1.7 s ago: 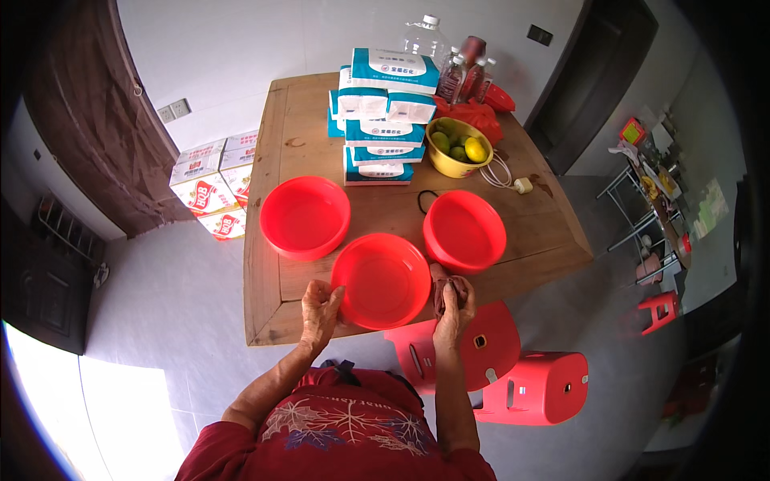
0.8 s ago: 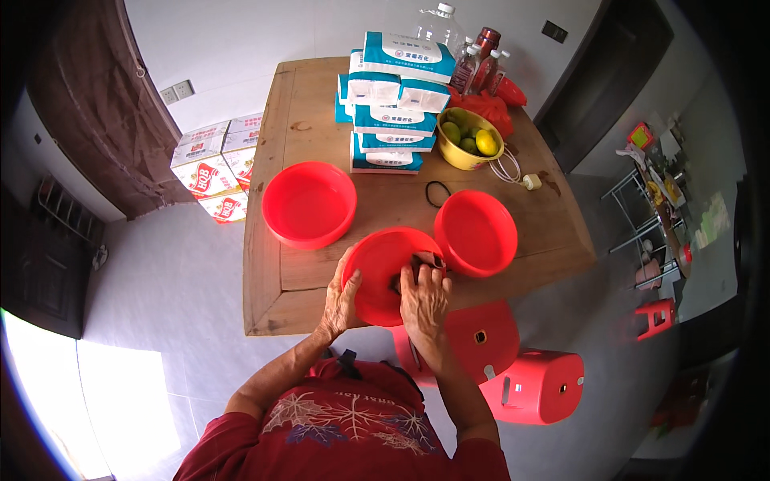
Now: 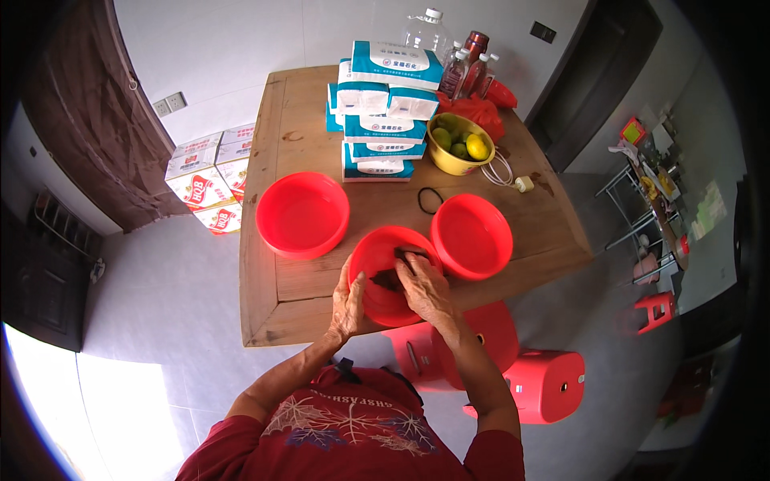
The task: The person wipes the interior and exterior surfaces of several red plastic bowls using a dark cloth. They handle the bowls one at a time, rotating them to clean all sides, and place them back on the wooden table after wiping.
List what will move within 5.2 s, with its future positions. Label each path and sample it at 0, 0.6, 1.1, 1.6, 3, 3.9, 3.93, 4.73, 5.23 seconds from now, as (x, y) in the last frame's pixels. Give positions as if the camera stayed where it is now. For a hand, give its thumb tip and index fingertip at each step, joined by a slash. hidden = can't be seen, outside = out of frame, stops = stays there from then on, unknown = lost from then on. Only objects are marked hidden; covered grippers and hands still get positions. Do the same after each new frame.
red plastic bowl: (393, 274) (405, 263) (379, 277) (386, 287) (396, 280) (395, 277) (394, 277) (382, 286) (387, 291)
dark brown cloth: (397, 269) (398, 276) (376, 278) (355, 303) (374, 316) (386, 300) (381, 304) (360, 333) (390, 297)
left hand: (363, 273)/(358, 252) (372, 258)/(371, 241) (347, 281)/(342, 255) (339, 292)/(344, 263) (374, 263)/(373, 236) (376, 276)/(373, 244) (375, 275)/(372, 243) (367, 305)/(338, 261) (367, 295)/(364, 261)
right hand: (407, 280)/(400, 261) (398, 297)/(387, 270) (384, 284)/(381, 256) (348, 311)/(350, 290) (371, 333)/(368, 312) (381, 324)/(374, 301) (376, 326)/(368, 303) (347, 344)/(352, 323) (378, 317)/(382, 301)

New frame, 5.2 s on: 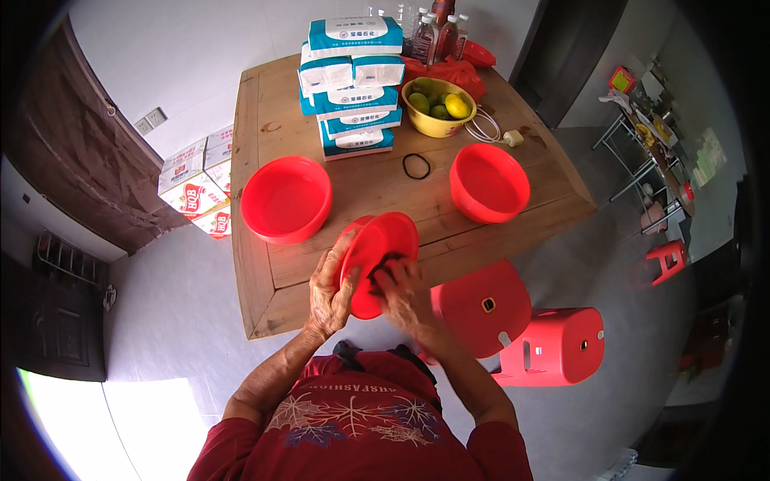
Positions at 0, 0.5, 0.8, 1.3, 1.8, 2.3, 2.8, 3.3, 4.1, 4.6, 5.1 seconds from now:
red plastic bowl: (378, 262) (377, 269) (378, 254) (379, 268) (382, 270) (375, 268) (380, 274) (384, 277) (383, 286) (385, 311) (378, 262)
dark brown cloth: (386, 271) (373, 302) (361, 306) (396, 246) (356, 268) (363, 287) (350, 225) (407, 234) (421, 265) (393, 262) (414, 240)
left hand: (357, 269)/(350, 235) (354, 259)/(350, 230) (378, 291)/(333, 229) (368, 272)/(363, 236) (352, 267)/(351, 238) (344, 268)/(338, 239) (337, 268)/(340, 244) (352, 272)/(356, 247) (348, 285)/(349, 255) (382, 296)/(374, 254) (353, 273)/(338, 230)
right hand: (377, 293)/(379, 276) (374, 327)/(369, 306) (355, 318)/(359, 297) (395, 270)/(391, 249) (352, 307)/(344, 273) (371, 304)/(365, 274) (349, 258)/(338, 233) (405, 248)/(411, 220) (411, 269)/(427, 250) (394, 270)/(393, 247) (411, 257)/(428, 222)

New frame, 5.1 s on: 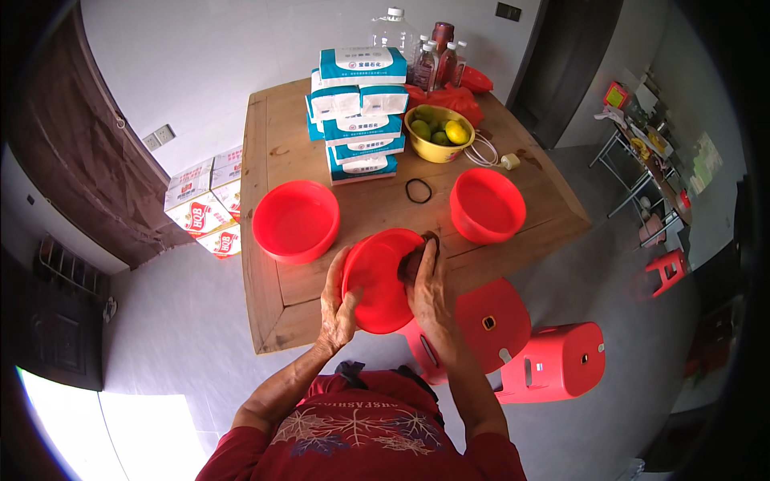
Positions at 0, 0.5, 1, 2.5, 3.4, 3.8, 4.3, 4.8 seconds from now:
red plastic bowl: (383, 280) (387, 275) (402, 271) (389, 274) (371, 284) (368, 288) (367, 298) (385, 307)
dark brown cloth: (416, 260) (368, 330) (467, 286) (378, 281) (357, 300) (403, 242) (376, 268) (422, 257)
left hand: (360, 289)/(345, 250) (349, 280)/(341, 251) (363, 285)/(364, 262) (367, 296)/(381, 293) (380, 329)/(371, 304) (380, 331)/(371, 309) (378, 341)/(372, 323) (376, 366)/(374, 343)
right hand: (413, 275)/(429, 243) (371, 345)/(367, 321) (450, 286)/(463, 270) (375, 283)/(380, 264) (349, 300)/(356, 285) (397, 229)/(394, 234) (370, 269)/(374, 254) (408, 243)/(406, 236)

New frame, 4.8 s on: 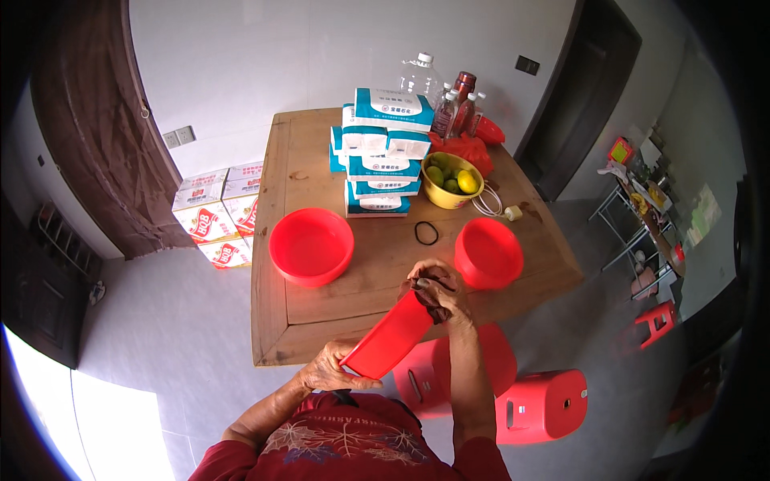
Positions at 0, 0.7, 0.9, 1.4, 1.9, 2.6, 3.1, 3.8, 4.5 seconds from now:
red plastic bowl: (390, 335) (384, 328) (374, 332) (361, 300) (365, 310) (372, 308) (362, 311) (360, 307) (374, 308)
dark brown cloth: (430, 295) (414, 286) (384, 306) (378, 311) (388, 284) (472, 300) (408, 296) (406, 298) (351, 314)
left hand: (375, 389)/(375, 368) (381, 378)/(379, 356) (380, 370)/(376, 350) (350, 334)/(348, 303) (343, 331)/(345, 318) (346, 316)/(349, 309) (342, 332)/(344, 331) (350, 323)/(353, 315) (340, 328)/(350, 323)
right hand: (418, 281)/(417, 274) (407, 270)/(408, 268) (373, 300)/(382, 283) (392, 313)/(396, 290) (409, 290)/(403, 268) (463, 294)/(467, 271) (404, 297)/(415, 281) (408, 312)/(427, 283) (332, 364)/(332, 335)

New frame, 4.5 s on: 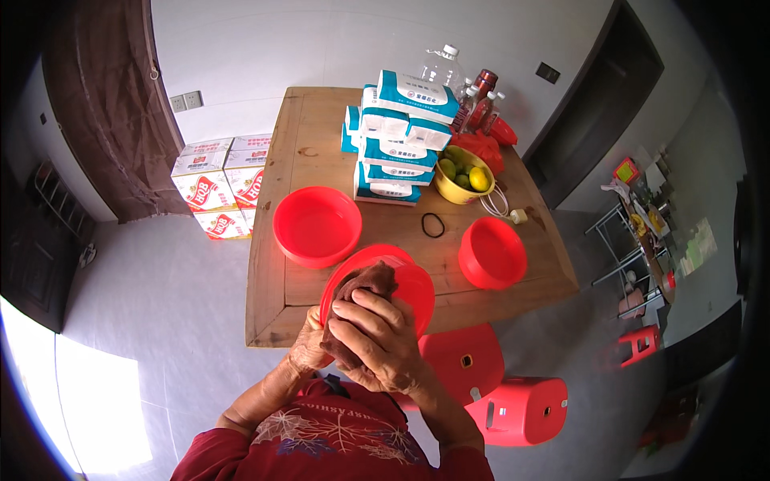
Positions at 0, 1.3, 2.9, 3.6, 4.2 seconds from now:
red plastic bowl: (378, 297) (367, 296) (388, 256) (338, 209) (317, 222)
dark brown cloth: (359, 303) (425, 285) (389, 290) (417, 293) (412, 292)
left hand: (342, 315)/(351, 311) (345, 332)/(349, 308) (343, 262)/(380, 267) (342, 252)/(339, 241) (325, 256)/(322, 252)
right hand: (334, 353)/(338, 324) (436, 276)/(425, 260) (372, 313)/(360, 298) (411, 305)/(411, 289) (404, 307)/(408, 289)

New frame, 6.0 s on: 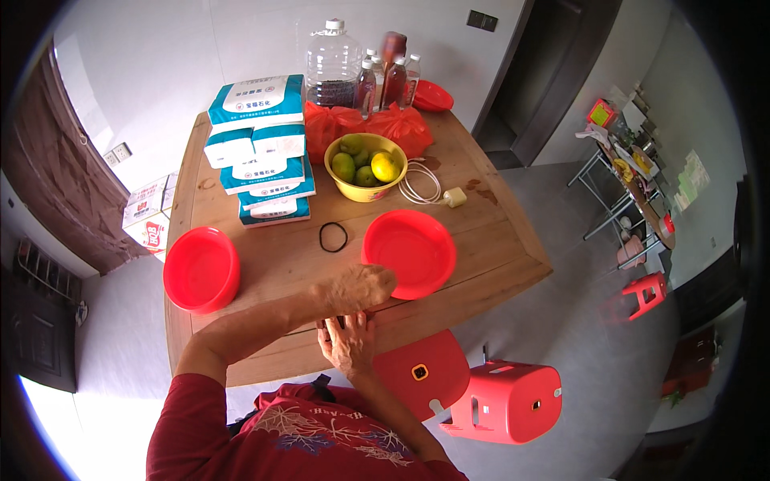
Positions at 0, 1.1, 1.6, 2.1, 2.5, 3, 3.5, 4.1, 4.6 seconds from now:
red plastic bowl: (409, 253) (280, 271) (271, 325) (266, 347) (245, 352) (214, 388) (187, 381) (174, 358) (126, 316)
dark brown cloth: (342, 320) (339, 310) (272, 338) (317, 296) (257, 346) (248, 348) (230, 343) (260, 318) (210, 270)
left hand: (378, 294)/(381, 288) (285, 297)/(268, 287) (274, 354)/(280, 326) (279, 372)/(291, 359) (282, 391)/(290, 376) (242, 423)/(256, 405) (219, 424)/(225, 410) (192, 402)/(198, 391) (135, 348)/(136, 338)
right hand: (324, 328)/(331, 313) (333, 325)/(337, 307) (266, 358)/(268, 336) (302, 302)/(318, 277) (265, 378)/(268, 344) (240, 365)/(247, 329) (225, 350)/(244, 320) (257, 313)/(270, 299) (206, 254)/(211, 259)

